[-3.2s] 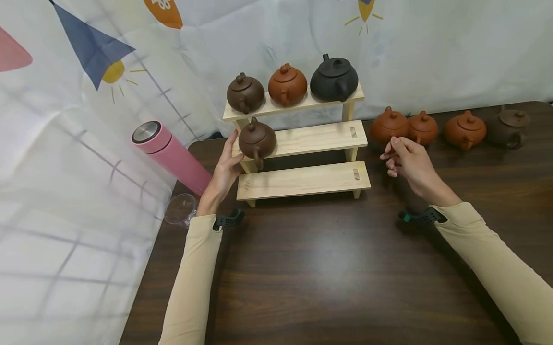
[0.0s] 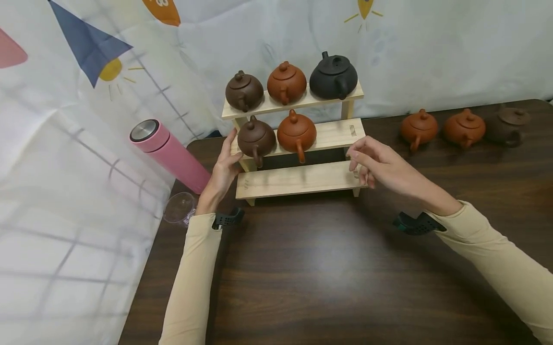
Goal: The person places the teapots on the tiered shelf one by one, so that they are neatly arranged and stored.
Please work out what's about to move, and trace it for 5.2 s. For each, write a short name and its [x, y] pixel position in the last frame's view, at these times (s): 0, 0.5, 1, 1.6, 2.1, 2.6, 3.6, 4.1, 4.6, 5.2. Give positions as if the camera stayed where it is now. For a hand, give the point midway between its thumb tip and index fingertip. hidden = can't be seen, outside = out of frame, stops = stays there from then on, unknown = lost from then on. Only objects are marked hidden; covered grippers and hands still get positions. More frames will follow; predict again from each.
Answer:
orange-red clay teapot: [419, 127] [419, 127] [419, 127] [420, 131] [420, 129] [425, 115] [362, 127] [351, 126] [346, 127] [343, 127]
right hand: [344, 154] [411, 150] [409, 145] [418, 145] [416, 145] [422, 137] [374, 153] [356, 151] [347, 151] [341, 150]

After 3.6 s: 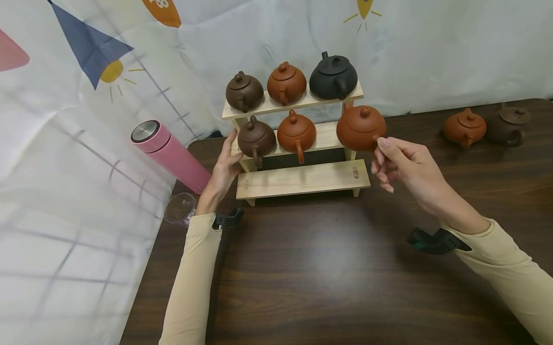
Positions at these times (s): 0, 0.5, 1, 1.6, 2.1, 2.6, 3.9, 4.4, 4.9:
orange-red clay teapot: [361, 127] [350, 126] [345, 127] stops
right hand: [373, 153] [356, 151] [347, 151] [340, 150] [355, 143] [436, 133] [460, 142] [451, 138] [454, 138]

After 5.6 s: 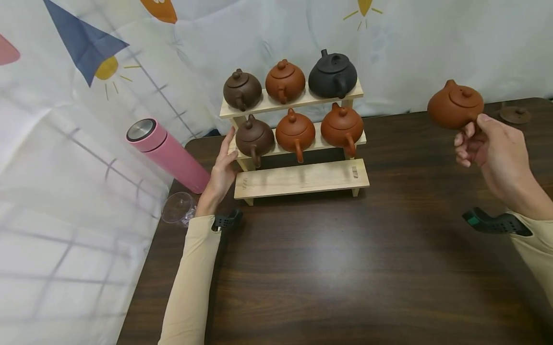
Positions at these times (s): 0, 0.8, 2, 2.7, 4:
orange-red clay teapot: [455, 105] [340, 177] [265, 180] [257, 180] [256, 180]
right hand: [471, 127] [378, 187] [270, 193] [244, 205] [312, 212]

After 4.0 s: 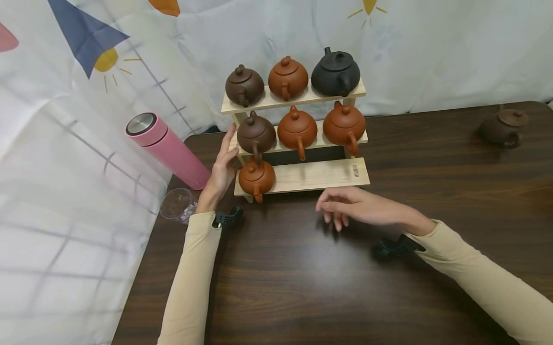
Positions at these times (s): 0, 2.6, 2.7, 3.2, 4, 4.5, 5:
dark brown clay teapot: [503, 127] hidden [490, 115] [463, 87] [344, 176] [338, 172] [333, 171]

